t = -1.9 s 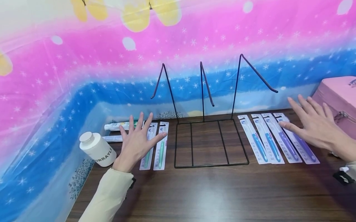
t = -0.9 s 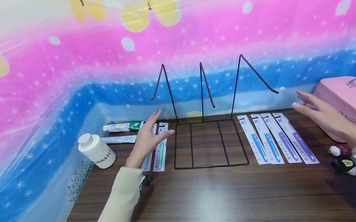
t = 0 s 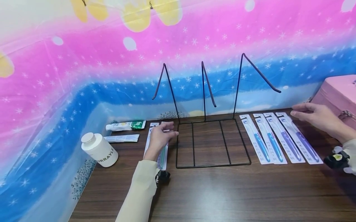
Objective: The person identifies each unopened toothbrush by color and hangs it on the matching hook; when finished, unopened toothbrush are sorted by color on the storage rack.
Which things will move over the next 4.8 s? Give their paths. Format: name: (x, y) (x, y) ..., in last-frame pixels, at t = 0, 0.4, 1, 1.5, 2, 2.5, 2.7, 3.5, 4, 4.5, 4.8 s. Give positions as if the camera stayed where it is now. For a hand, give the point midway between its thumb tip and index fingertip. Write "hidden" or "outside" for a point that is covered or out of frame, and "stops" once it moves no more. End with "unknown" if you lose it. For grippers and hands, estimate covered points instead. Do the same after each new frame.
packaged purple toothbrush: (299, 138) (299, 138) (299, 138) (298, 137) (300, 136) (304, 133) (302, 128) (282, 108) (277, 107) (273, 106) (268, 106)
left hand: (173, 127) (174, 131) (175, 133) stops
right hand: (282, 111) (282, 116) (280, 119) (282, 119) (283, 118) (289, 112) (287, 107) (280, 94) (277, 96) (274, 96) (269, 96)

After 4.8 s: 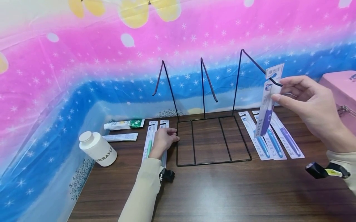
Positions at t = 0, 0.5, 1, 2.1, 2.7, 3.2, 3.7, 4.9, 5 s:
packaged purple toothbrush: (268, 102) (260, 100) (254, 93) (245, 85) stops
right hand: (269, 92) (260, 91) (253, 83) (245, 75) (258, 85) (270, 98) (269, 110) stops

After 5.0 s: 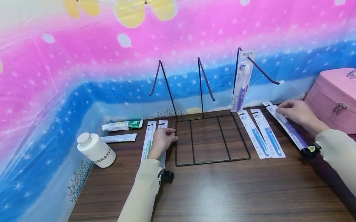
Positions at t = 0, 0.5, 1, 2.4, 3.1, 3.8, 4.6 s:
packaged purple toothbrush: (286, 126) (284, 119) (278, 104) (267, 98) (254, 95) (248, 88) (247, 87)
right hand: (268, 109) (270, 100) (272, 91) (268, 89) (254, 85) (247, 76) (249, 77)

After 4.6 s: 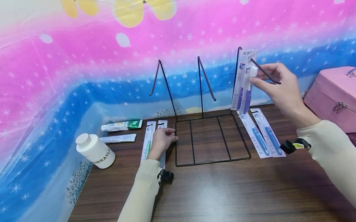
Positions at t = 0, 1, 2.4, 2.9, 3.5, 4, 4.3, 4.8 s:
packaged blue toothbrush: (268, 132) (268, 132) (268, 133) (269, 132) (277, 126) (284, 114) (285, 100) (290, 93)
right hand: (248, 76) (261, 99) (255, 115) (257, 114) (266, 105) (274, 91) (278, 86) (287, 78)

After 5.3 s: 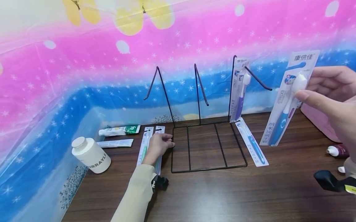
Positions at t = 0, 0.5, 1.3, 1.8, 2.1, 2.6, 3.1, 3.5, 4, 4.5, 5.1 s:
packaged blue toothbrush: (289, 100) (261, 117) (218, 128) (210, 127) (205, 119) (200, 107) (199, 100) (198, 98) stops
right hand: (291, 85) (263, 104) (217, 117) (207, 114) (202, 108) (198, 94) (196, 86) (196, 84) (202, 88) (218, 100) (241, 108)

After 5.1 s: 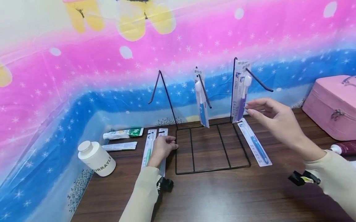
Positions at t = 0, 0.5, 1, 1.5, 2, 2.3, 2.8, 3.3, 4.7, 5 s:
packaged blue toothbrush: (254, 142) (254, 142) (254, 142) (254, 142) (254, 142) (254, 141) (260, 139) (266, 132) (281, 108) (263, 114)
right hand: (242, 109) (250, 107) (247, 111) (242, 116) (239, 123) (239, 123) (243, 121) (253, 112) (288, 90) (269, 97)

